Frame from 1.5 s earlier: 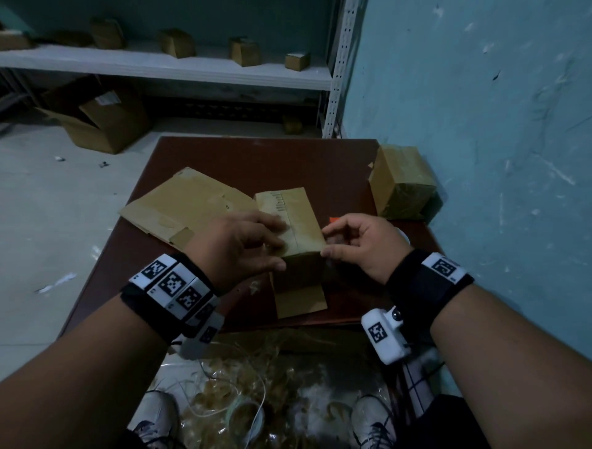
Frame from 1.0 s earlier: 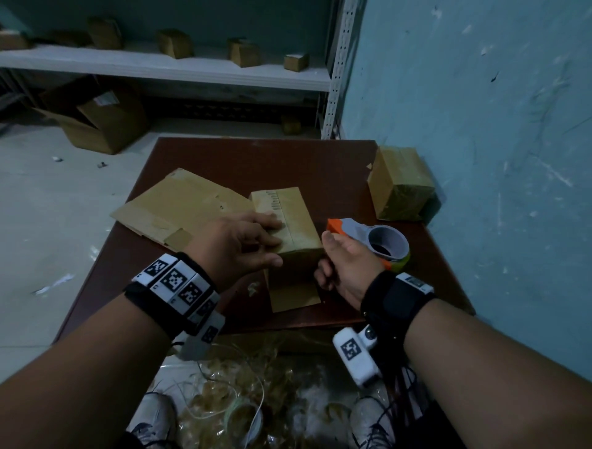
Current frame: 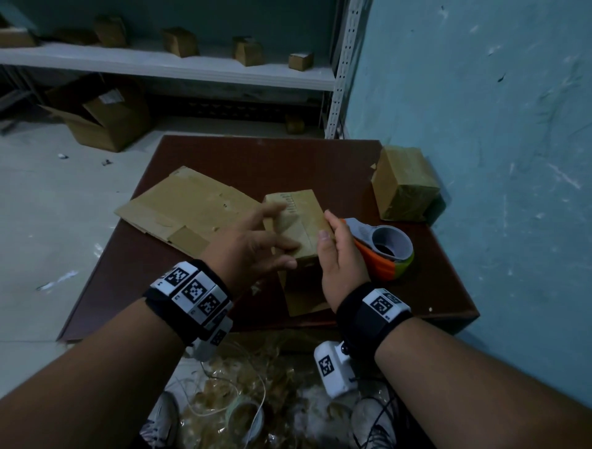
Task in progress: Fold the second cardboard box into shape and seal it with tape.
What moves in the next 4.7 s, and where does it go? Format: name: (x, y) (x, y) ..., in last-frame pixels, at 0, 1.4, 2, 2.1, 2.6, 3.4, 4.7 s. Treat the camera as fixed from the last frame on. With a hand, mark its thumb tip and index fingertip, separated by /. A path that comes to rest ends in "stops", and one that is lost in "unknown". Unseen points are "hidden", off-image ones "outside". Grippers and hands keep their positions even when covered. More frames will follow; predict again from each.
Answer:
small brown cardboard box: (299, 243) (295, 242) (297, 240) (296, 237) (290, 233) (276, 211) (293, 243)
left hand: (294, 268)/(289, 244) (305, 274)/(276, 270) (310, 253)/(280, 268) (311, 252)/(280, 265) (291, 204)/(278, 217) (255, 193)/(262, 207) (256, 211)/(255, 204)
right hand: (322, 230)/(326, 210) (322, 225)/(329, 208) (328, 222)/(329, 210) (327, 220)/(327, 209) (312, 216)/(308, 207) (321, 205)/(342, 188) (318, 252)/(327, 222)

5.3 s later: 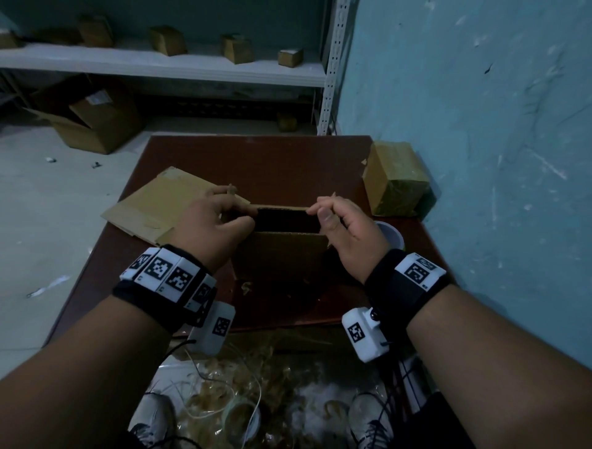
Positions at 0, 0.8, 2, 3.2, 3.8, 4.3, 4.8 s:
small brown cardboard box: (281, 243) (287, 236) (287, 244) (291, 243) (290, 254) (285, 257) (285, 257)
orange tape dispenser: (388, 237) (388, 237) (388, 237) (355, 232) (314, 223) (309, 223) (309, 223)
left hand: (248, 218)/(253, 218) (269, 243)/(263, 187) (249, 196)/(268, 217) (267, 229)/(265, 229) (280, 236)/(284, 232) (258, 186)/(255, 214) (252, 201)/(257, 214)
right hand: (324, 208)/(309, 213) (301, 226)/(325, 189) (310, 227)/(314, 219) (352, 245)/(355, 212) (306, 181)/(308, 200) (298, 181)/(298, 199) (297, 181)/(297, 196)

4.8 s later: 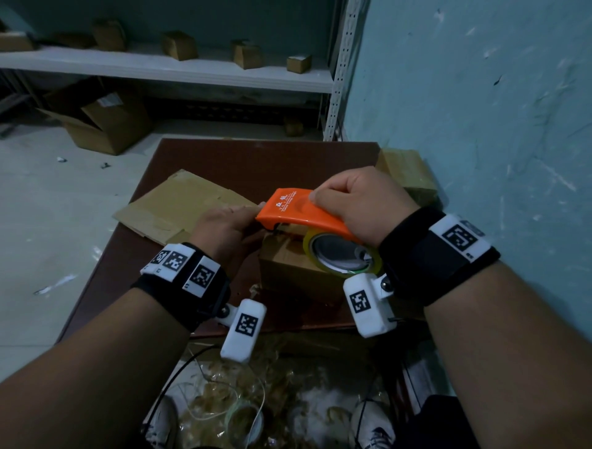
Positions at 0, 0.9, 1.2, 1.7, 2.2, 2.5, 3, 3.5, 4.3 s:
small brown cardboard box: (296, 261) (295, 262) (295, 262) (289, 268) (289, 267) (292, 267) (309, 272) (320, 276) (325, 267)
orange tape dispenser: (321, 229) (321, 230) (315, 229) (300, 230) (300, 229) (302, 230) (311, 229) (330, 236) (413, 206)
left hand: (263, 205)/(268, 218) (262, 223)/(261, 208) (250, 222)/(237, 209) (254, 240)/(260, 234) (270, 251)/(276, 231) (310, 282)/(283, 227) (291, 239)/(290, 220) (291, 243)/(302, 225) (290, 239)/(277, 201)
right hand: (309, 187)/(309, 202) (310, 188)/(309, 203) (303, 186)/(306, 206) (287, 189)/(293, 208) (288, 187)/(296, 209) (292, 187)/(299, 208) (300, 187)/(310, 205) (313, 199)/(327, 212) (411, 163)/(415, 184)

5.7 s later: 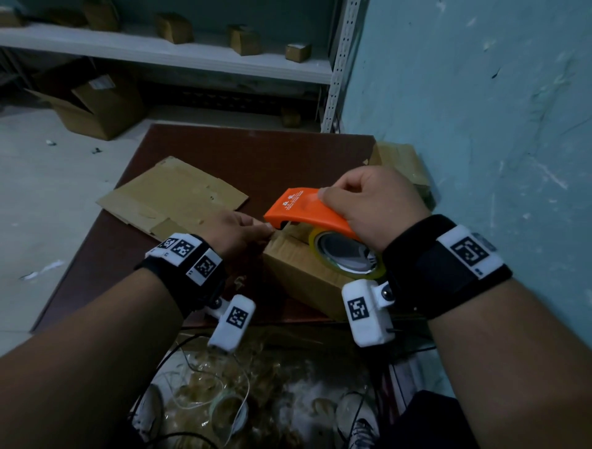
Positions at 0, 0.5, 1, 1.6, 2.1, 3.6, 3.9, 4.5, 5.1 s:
small brown cardboard box: (308, 268) (310, 268) (317, 271) (320, 265) (291, 257) (277, 236) (292, 234) (276, 229) (276, 229)
orange tape dispenser: (327, 230) (328, 230) (328, 229) (360, 238) (320, 227) (373, 246) (375, 243) (399, 242) (349, 233)
left hand: (273, 229)/(272, 240) (288, 219)/(296, 233) (277, 233)/(279, 219) (283, 225)/(300, 216) (262, 214)/(273, 212) (252, 203)/(254, 181) (319, 258)/(289, 199) (316, 256)/(317, 206) (316, 256)/(319, 207)
right hand: (317, 185)/(328, 205) (319, 183)/(329, 204) (318, 185)/(328, 205) (350, 196)/(357, 214) (315, 182)/(322, 201) (365, 216)/(370, 227) (366, 213)/(370, 223) (386, 215)/(393, 222) (343, 213)/(359, 217)

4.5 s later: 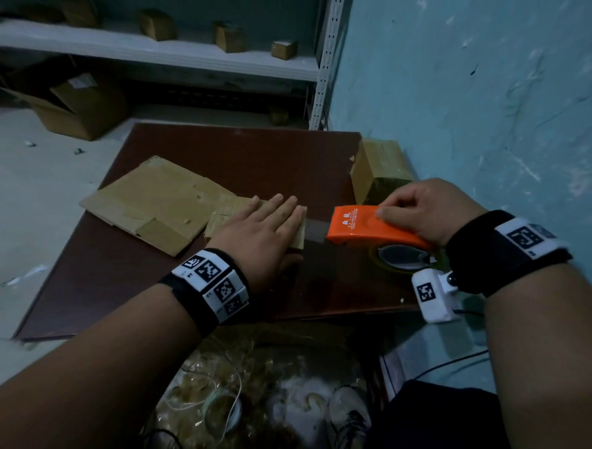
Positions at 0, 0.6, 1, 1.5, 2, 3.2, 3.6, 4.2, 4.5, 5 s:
small brown cardboard box: (264, 227) (265, 227) (268, 225) (279, 231) (265, 234) (267, 234) (267, 236) (267, 231) (268, 227) (275, 221)
orange tape dispenser: (381, 235) (332, 227) (325, 236) (336, 223) (359, 237) (359, 237) (359, 237) (359, 237) (331, 245) (335, 232)
left hand: (303, 252)/(304, 202) (304, 252)/(305, 203) (306, 248)/(305, 202) (287, 232)/(281, 174) (236, 184)/(223, 188) (269, 216)/(229, 215) (248, 210)/(240, 216) (250, 201)/(236, 205) (250, 203)/(251, 189) (311, 250)/(286, 223)
right hand: (370, 210)/(377, 217) (328, 209)/(344, 213) (321, 215)/(332, 227) (333, 223)/(350, 217) (306, 188)/(313, 188) (273, 212)/(300, 211) (300, 208)/(313, 212) (316, 180)/(312, 195) (320, 191)/(318, 194) (322, 252)/(344, 211)

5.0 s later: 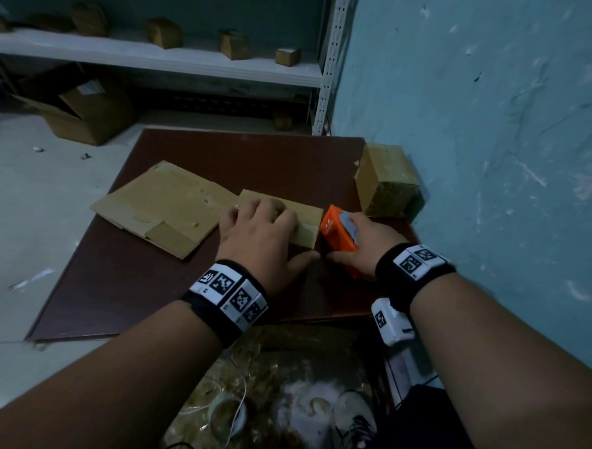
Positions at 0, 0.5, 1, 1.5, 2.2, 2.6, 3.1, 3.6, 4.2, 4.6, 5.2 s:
small brown cardboard box: (285, 225) (275, 210) (267, 220) (267, 220) (267, 220) (267, 220) (267, 220) (267, 220) (271, 214) (268, 204) (270, 196)
orange tape dispenser: (343, 236) (344, 207) (315, 215) (315, 218) (310, 219) (310, 218) (314, 218) (342, 215) (338, 222) (324, 218) (323, 213)
left hand: (318, 253)/(294, 227) (273, 223)/(281, 199) (272, 196)/(279, 212) (280, 198)/(277, 210) (276, 211)/(275, 213) (278, 211)/(279, 212) (279, 201)/(278, 212) (252, 205)/(251, 212) (263, 223)/(248, 231) (251, 213)/(231, 213) (265, 217)/(275, 199)
right hand: (328, 255)/(350, 215) (344, 233)/(355, 188) (323, 243)/(320, 185) (317, 228)/(321, 185) (319, 228)/(317, 190) (319, 228)/(317, 189) (322, 226)/(321, 188) (338, 227)/(341, 183) (332, 234)/(338, 193) (320, 231)/(328, 192) (319, 229)/(327, 192)

